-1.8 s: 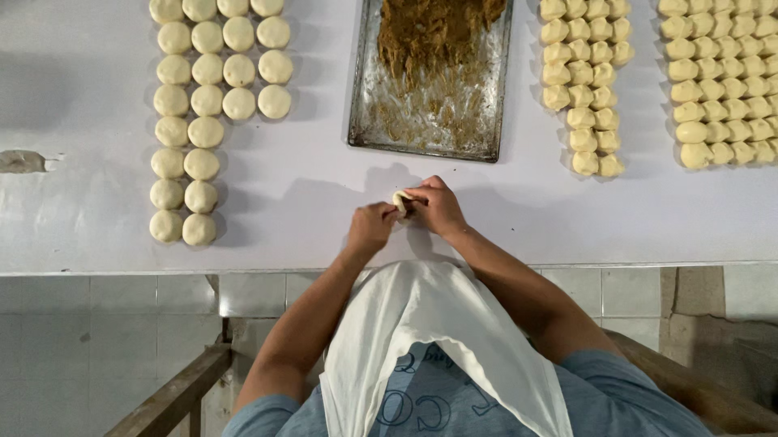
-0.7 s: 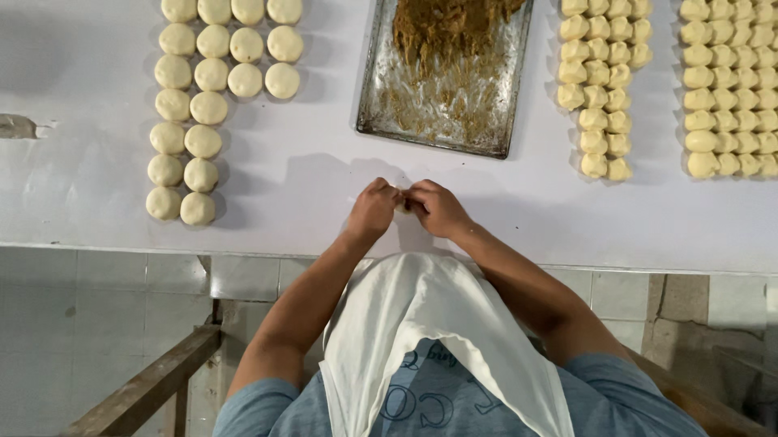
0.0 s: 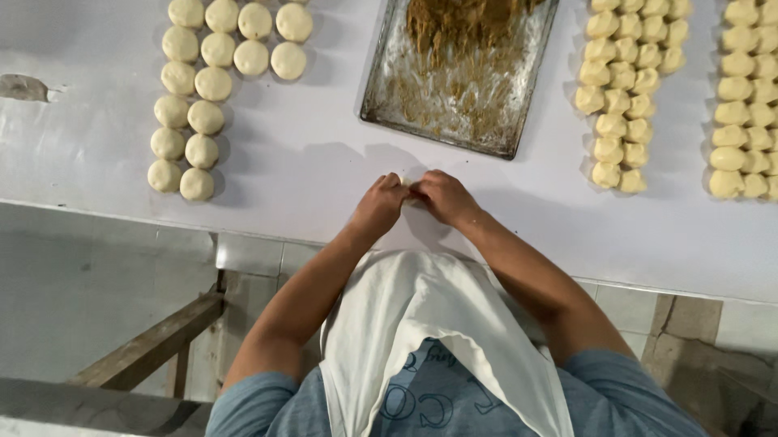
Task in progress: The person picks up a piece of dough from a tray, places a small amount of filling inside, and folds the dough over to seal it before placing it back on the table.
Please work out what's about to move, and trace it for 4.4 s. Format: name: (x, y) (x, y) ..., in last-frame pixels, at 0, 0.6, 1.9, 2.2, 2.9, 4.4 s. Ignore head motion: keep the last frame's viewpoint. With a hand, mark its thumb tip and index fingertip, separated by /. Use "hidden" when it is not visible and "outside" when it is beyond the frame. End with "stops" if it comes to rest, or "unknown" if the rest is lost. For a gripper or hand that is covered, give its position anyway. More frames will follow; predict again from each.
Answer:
pale yellow dough piece: (407, 189) (396, 199) (251, 74) stops
pale yellow dough piece: (588, 100) (588, 100) (588, 100) (610, 111) (504, 171) (394, 136)
left hand: (399, 199)/(405, 197) (394, 204)/(396, 202) (252, 121)/(251, 105) (272, 130)/(265, 121) (431, 150)/(434, 141) (404, 126)/(398, 121)
right hand: (414, 201)/(416, 196) (403, 204)/(410, 202) (362, 146)/(362, 134) (570, 112)/(576, 90) (509, 164)/(512, 159) (495, 39)/(494, 9)

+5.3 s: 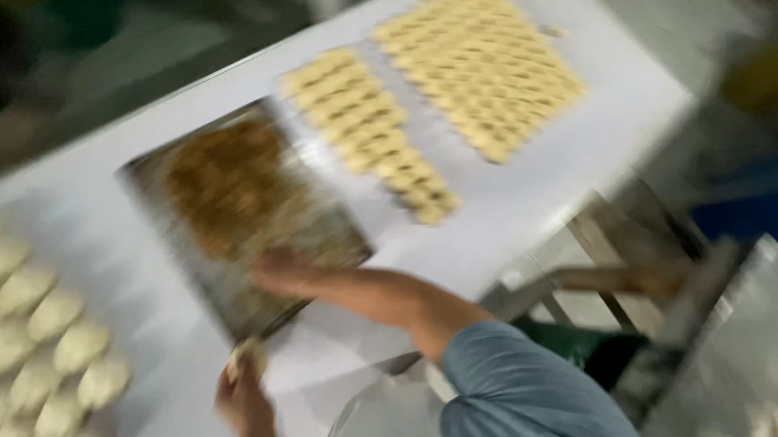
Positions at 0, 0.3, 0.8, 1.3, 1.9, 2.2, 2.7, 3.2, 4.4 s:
pale yellow dough piece: (247, 361) (284, 334) (351, 285) (310, 394) outside outside outside outside outside
left hand: (242, 350)/(246, 344) (303, 286)/(307, 284) (323, 262)/(337, 260) (309, 372)/(320, 350) outside/(240, 424) outside outside outside outside/(216, 436)
right hand: (259, 284)/(261, 278) (286, 305)/(282, 311) (353, 278)/(337, 272) (328, 378)/(338, 361) (211, 301)/(208, 285) (162, 269)/(161, 247) (177, 261)/(184, 253) (175, 271)/(162, 255) (237, 433)/(208, 409)

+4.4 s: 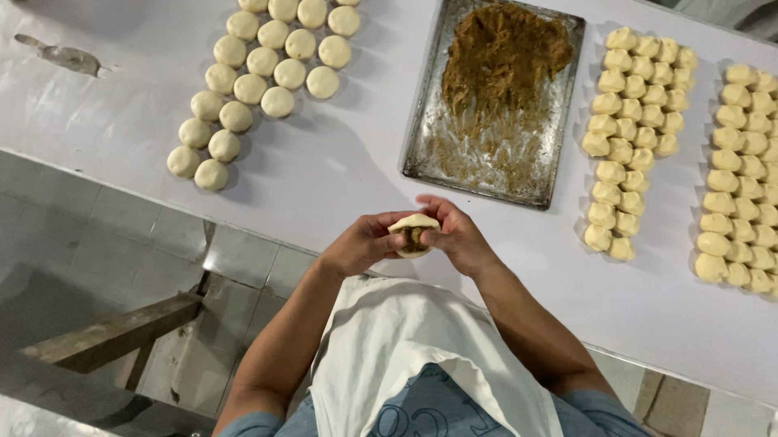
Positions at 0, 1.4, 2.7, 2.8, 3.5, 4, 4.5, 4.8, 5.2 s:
pale yellow dough piece: (413, 234) (401, 238) (403, 231) (404, 232) (401, 227) (397, 234) (318, 104) stops
pale yellow dough piece: (596, 144) (596, 144) (596, 144) (596, 144) (596, 144) (596, 144) (596, 144) (605, 141) (615, 137)
left hand: (403, 237)/(420, 218) (401, 239)/(400, 228) (401, 240)/(402, 236) (400, 241)/(407, 241) (399, 236)/(401, 233) (343, 236)/(347, 229) (309, 196)/(312, 186) (343, 153)/(344, 137) (326, 190)/(333, 208)
right hand: (427, 232)/(424, 203) (410, 243)/(406, 231) (408, 242)/(404, 232) (411, 243)/(408, 236) (413, 239)/(410, 236) (390, 246)/(398, 229) (330, 144)/(337, 120) (419, 170)/(429, 159) (608, 150)/(615, 128)

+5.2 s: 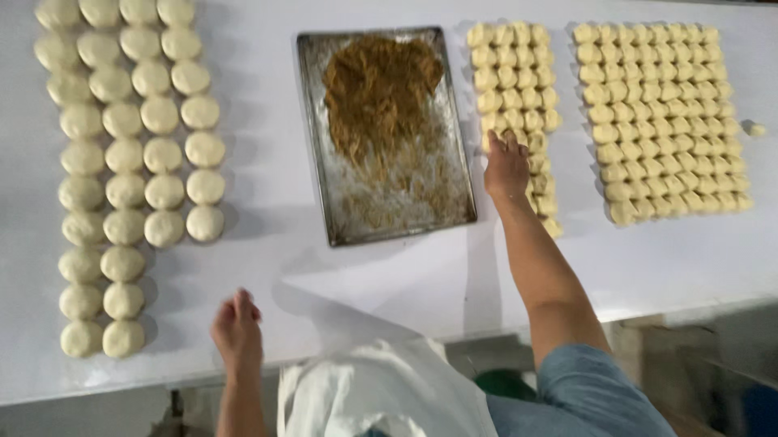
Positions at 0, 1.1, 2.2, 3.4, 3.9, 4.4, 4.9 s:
pale yellow dough piece: (494, 142) (378, 266) (363, 246) (358, 243) (357, 262) (352, 266) (349, 269)
left hand: (240, 294)/(254, 308) (393, 303)/(394, 272) (359, 243)/(364, 235) (336, 237)/(356, 235) (344, 263)/(354, 249) (345, 276)/(346, 256) (354, 288)/(342, 266)
right hand: (492, 160)/(490, 138) (372, 244)/(377, 229) (355, 147)/(349, 130) (377, 223)/(369, 218) (368, 258)/(371, 242) (361, 268)/(357, 253) (349, 271)/(350, 257)

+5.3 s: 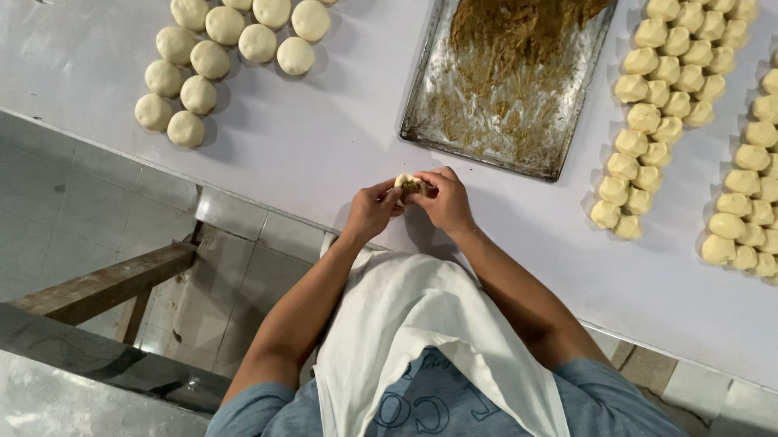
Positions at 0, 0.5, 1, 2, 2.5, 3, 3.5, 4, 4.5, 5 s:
pale yellow dough piece: (408, 188) (406, 195) (400, 185) (402, 188) (412, 190) (410, 190) (386, 200) (251, 73) stops
left hand: (398, 188)/(402, 181) (403, 198)/(404, 187) (388, 182)/(383, 181) (403, 205)/(402, 190) (405, 199)/(409, 196) (404, 200)/(409, 197) (339, 213)/(342, 204) (278, 150)/(273, 135) (275, 118)/(266, 113) (399, 184)/(408, 198)
right hand: (409, 199)/(416, 177) (419, 191)/(412, 178) (412, 190)/(416, 173) (412, 200)/(407, 184) (421, 196)/(422, 198) (419, 198)/(418, 189) (381, 212)/(391, 195) (278, 135)/(271, 108) (510, 135)/(523, 125) (636, 96)/(640, 77)

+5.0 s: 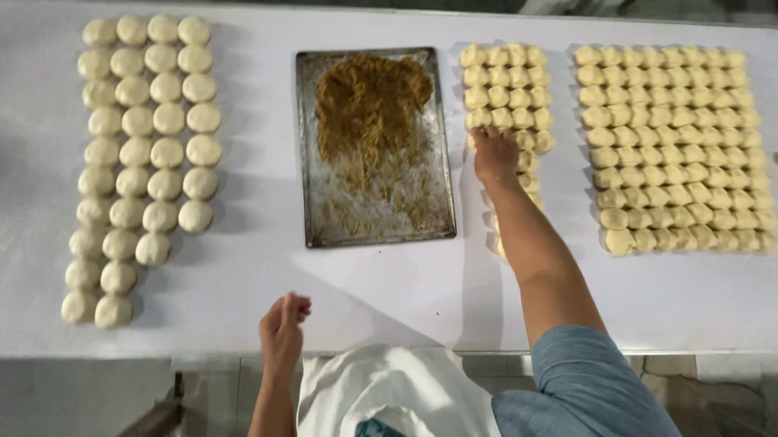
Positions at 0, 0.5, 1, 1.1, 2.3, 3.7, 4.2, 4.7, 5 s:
pale yellow dough piece: (480, 138) (400, 285) (384, 282) (386, 280) (331, 258) (320, 286) (334, 289) (334, 294) (340, 292)
left hand: (289, 296)/(308, 304) (373, 311)/(376, 298) (386, 327)/(391, 296) (388, 321)/(389, 292) (326, 254)/(331, 246) (311, 286)/(324, 268) (326, 287)/(326, 274) (329, 293)/(328, 282) (336, 293)/(334, 284)
right hand: (480, 141)/(475, 126) (397, 286)/(410, 275) (370, 254)/(381, 245) (375, 250)/(382, 245) (308, 159)/(318, 137) (336, 289)/(335, 277) (340, 296)/(340, 278) (344, 293)/(332, 286) (352, 291)/(343, 281)

